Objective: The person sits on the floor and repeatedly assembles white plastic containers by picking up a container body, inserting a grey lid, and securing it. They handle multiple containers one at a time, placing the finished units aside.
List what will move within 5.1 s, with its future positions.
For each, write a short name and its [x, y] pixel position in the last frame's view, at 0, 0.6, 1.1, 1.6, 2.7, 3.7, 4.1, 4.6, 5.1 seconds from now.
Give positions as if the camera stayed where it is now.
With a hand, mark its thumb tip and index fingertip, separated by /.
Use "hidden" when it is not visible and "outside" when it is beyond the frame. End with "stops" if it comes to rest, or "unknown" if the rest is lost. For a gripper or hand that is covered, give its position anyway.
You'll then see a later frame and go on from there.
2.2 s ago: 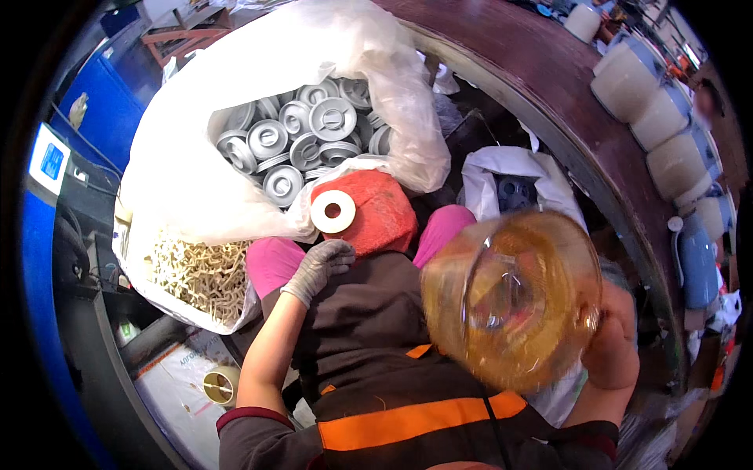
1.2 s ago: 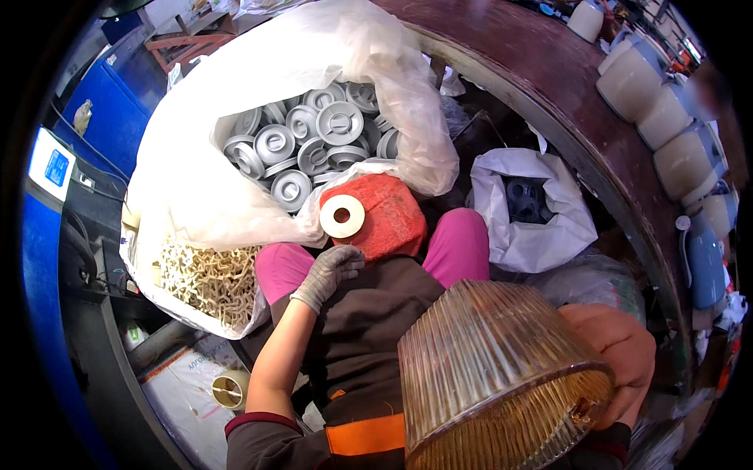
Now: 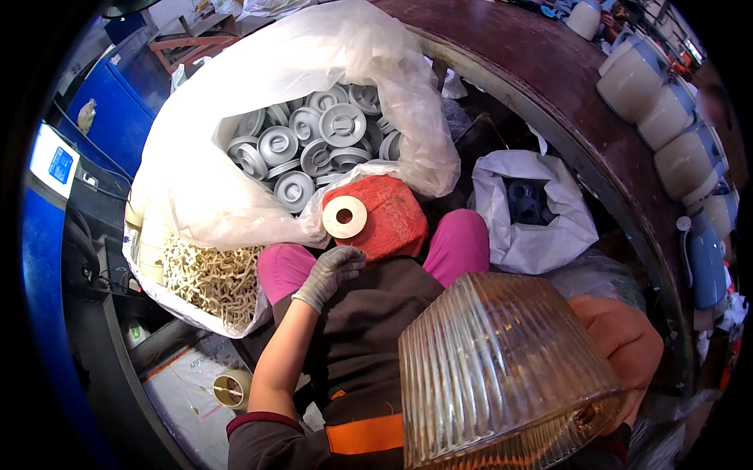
amber ribbed glass mug: [504, 374] [502, 380] [495, 368] [497, 377] [500, 383] [678, 233] [678, 239] [679, 253] [679, 253]
left hand: [347, 250]/[357, 251] [347, 250]/[356, 251] [345, 251]/[354, 252] [346, 250]/[355, 251] [344, 250]/[353, 251] [337, 253]/[346, 252] [350, 247]/[355, 250] [592, 412]/[600, 401] [527, 322]/[537, 297]
right hand: [589, 434]/[572, 395] [578, 450]/[580, 407] [580, 424]/[570, 390] [586, 434]/[569, 397] [595, 435]/[575, 402] [694, 256]/[682, 264] [696, 257]/[686, 261] [589, 243]/[589, 232] [377, 317]/[369, 314]

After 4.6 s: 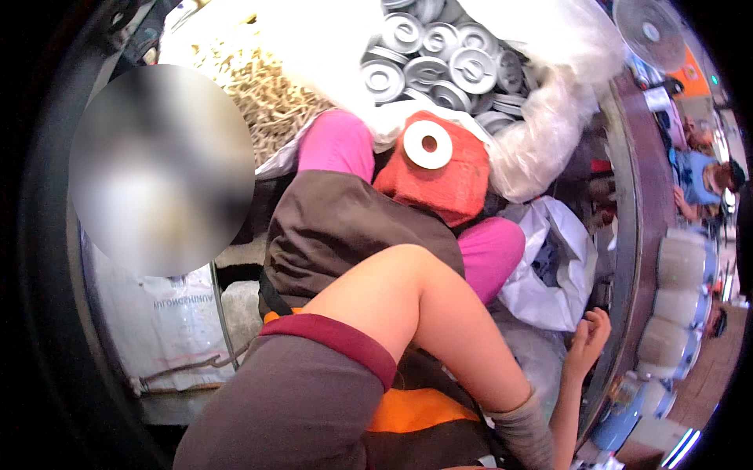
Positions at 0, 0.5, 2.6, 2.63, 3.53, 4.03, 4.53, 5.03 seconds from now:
cream plastic jug body: [173, 230] [173, 230] [380, 282] [379, 280] [322, 266] [334, 270] [389, 287] [376, 293]
blue-grey jug top with handle: hidden hidden hidden hidden hidden [517, 350] [518, 255] [458, 275]
left hand: [508, 456]/[515, 451] [535, 354]/[551, 338] [243, 68]/[237, 76] [235, 71]/[229, 71] [414, 209]/[426, 215] [425, 212]/[435, 220] [488, 229]/[494, 224] [431, 233]/[453, 224]
right hand: [588, 324]/[592, 317] [390, 254]/[384, 244] [445, 307]/[459, 285] [447, 300]/[459, 281] [487, 346]/[497, 348] [526, 358]/[545, 347] [521, 279]/[550, 242] [453, 310]/[488, 235]

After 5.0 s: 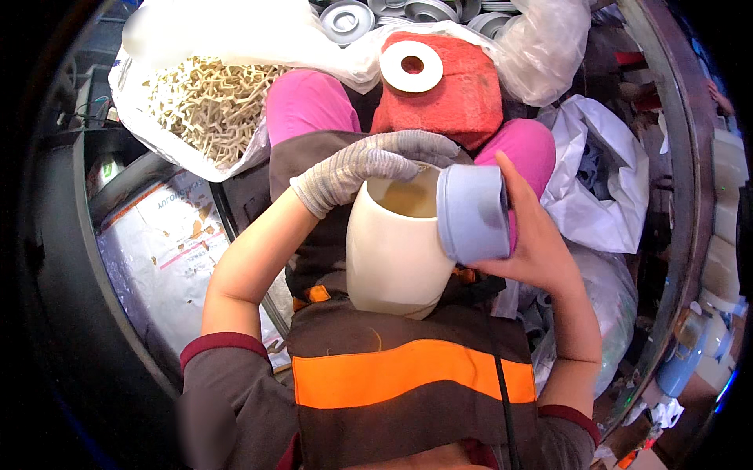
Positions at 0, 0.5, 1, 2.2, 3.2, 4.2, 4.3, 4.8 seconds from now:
cream plastic jug body: [400, 241] [408, 239] [413, 245] [487, 82] [458, 94] [425, 115] [409, 93] [375, 46]
blue-grey jug top with handle: [473, 213] [443, 135] [444, 159] [525, 49] [509, 85] [375, 64] [334, 59] [266, 50]
white ring-shaped tool: [412, 66] [412, 66] [412, 66] outside [550, 32] [421, 57] stops
left hand: [420, 170]/[455, 149] [368, 97]/[425, 124] [413, 141]/[448, 150] outside [550, 63]/[565, 13] [385, 54]/[374, 59] [338, 46]/[336, 56] [253, 31]/[273, 28]
right hand: [476, 258]/[502, 154] [508, 146]/[489, 131] [495, 169]/[492, 152] [556, 97]/[546, 84] [505, 116]/[519, 108] [457, 1]/[454, 3] outside [484, 5]/outside

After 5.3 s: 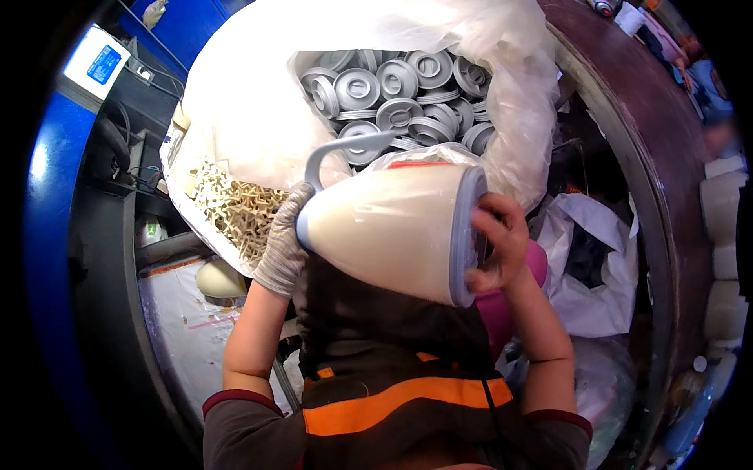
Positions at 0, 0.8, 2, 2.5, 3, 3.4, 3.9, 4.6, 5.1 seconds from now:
cream plastic jug body: [386, 231] [551, 227] hidden hidden hidden hidden hidden hidden hidden
cream plastic jug body: [221, 280] [221, 280] [328, 214] [406, 337] [388, 326] [355, 317] [360, 321] [379, 322] [386, 324]
blue-grey jug top with handle: [308, 221] [620, 135] hidden hidden hidden hidden hidden hidden hidden
blue-grey jug top with handle: hidden hidden hidden hidden hidden hidden [536, 315] [526, 268] [539, 247]
left hand: [303, 188]/[320, 189] [301, 196]/[287, 167] [196, 265]/[192, 237] [362, 298]/[367, 286] [375, 280]/[388, 269] [401, 254]/[418, 269] [392, 267]/[413, 269] stops
right hand: [461, 268]/[471, 207] [627, 259]/[605, 250] [336, 244]/[328, 224] [417, 308]/[408, 294] [451, 289]/[456, 276] [530, 356]/[535, 356] [535, 322]/[533, 324] [534, 326]/[531, 290] [585, 292]/[568, 289]

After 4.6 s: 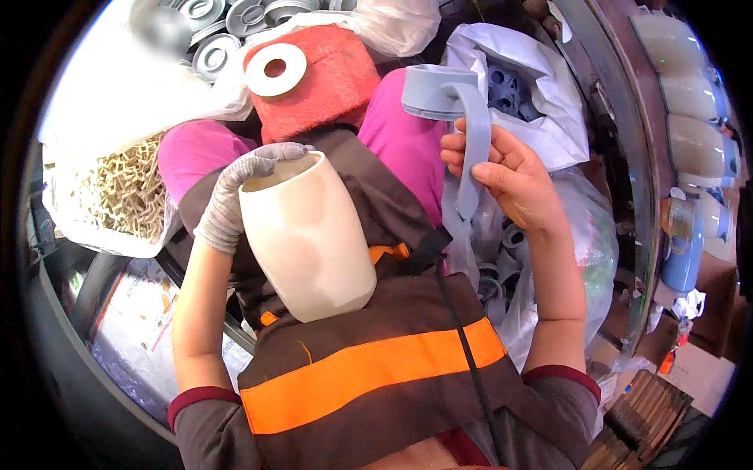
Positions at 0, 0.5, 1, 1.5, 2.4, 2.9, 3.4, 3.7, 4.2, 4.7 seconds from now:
cream plastic jug body: [306, 237] [305, 237] [307, 233] [312, 233] [304, 246] [284, 253] [292, 255] [306, 261] [315, 240] [301, 33]
blue-grey jug top with handle: [442, 96] [452, 74] hidden hidden hidden hidden hidden hidden hidden hidden
blue-grey jug top with handle: hidden hidden hidden hidden [266, 148] [308, 125] [298, 157] [298, 171] [346, 158] [327, 7]
white ring-shaped tool: [275, 69] [275, 69] [275, 69] [275, 69] [275, 69] [275, 69] [275, 69] [275, 69] [284, 65] outside
left hand: [257, 158]/[303, 149] [262, 163]/[298, 150] [268, 150]/[304, 145] [279, 149]/[313, 142] [273, 148]/[299, 127] [237, 175]/[292, 139] [241, 176]/[296, 147] [269, 194]/[298, 159] [299, 75]/[285, 37] outside
right hand: [481, 165]/[459, 124] [533, 115]/[508, 118] [504, 229]/[499, 226] [494, 269]/[493, 261] [374, 185]/[344, 166] [369, 108]/[356, 103] [344, 133]/[338, 119] [342, 145]/[338, 142] [413, 138]/[432, 163] [377, 27]/[375, 18]

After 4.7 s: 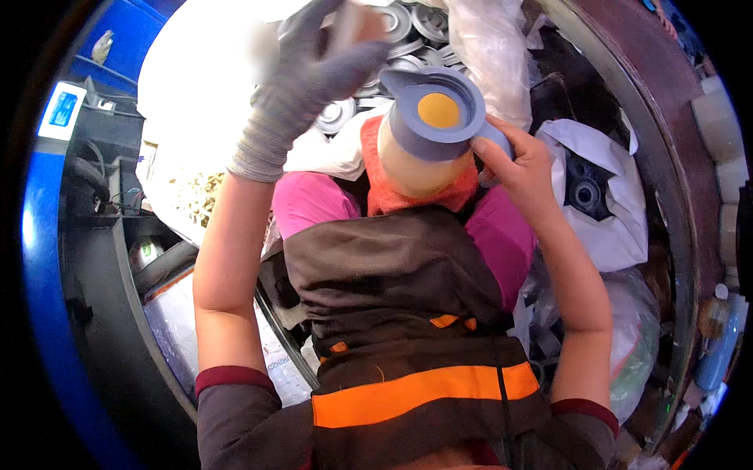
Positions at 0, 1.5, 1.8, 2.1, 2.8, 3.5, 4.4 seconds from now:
cream plastic jug body: [424, 159] [433, 183] [427, 154] [428, 155] [391, 215] [346, 123] [390, 193]
blue-grey jug top with handle: [437, 113] [467, 111] [456, 120] [456, 119] [362, 169] [273, 156] [301, 201]
grey round screw lid: hidden hidden hidden hidden hidden [428, 82] [485, 181]
white ring-shaped tool: [351, 32] hidden hidden [436, 66] [390, 144] stops
left hand: [379, 57]/[351, 11] [398, 130]/[386, 106] [430, 40]/[403, 8] [447, 78]/[433, 33] [373, 169]/[373, 163] [261, 146]/[284, 138] [289, 169]/[315, 160]
right hand: [476, 143]/[474, 126] [521, 146]/[516, 147] [497, 161]/[509, 152] [500, 153]/[509, 144] [417, 112]/[416, 122] [429, 131]/[438, 107] [480, 223]/[487, 145]

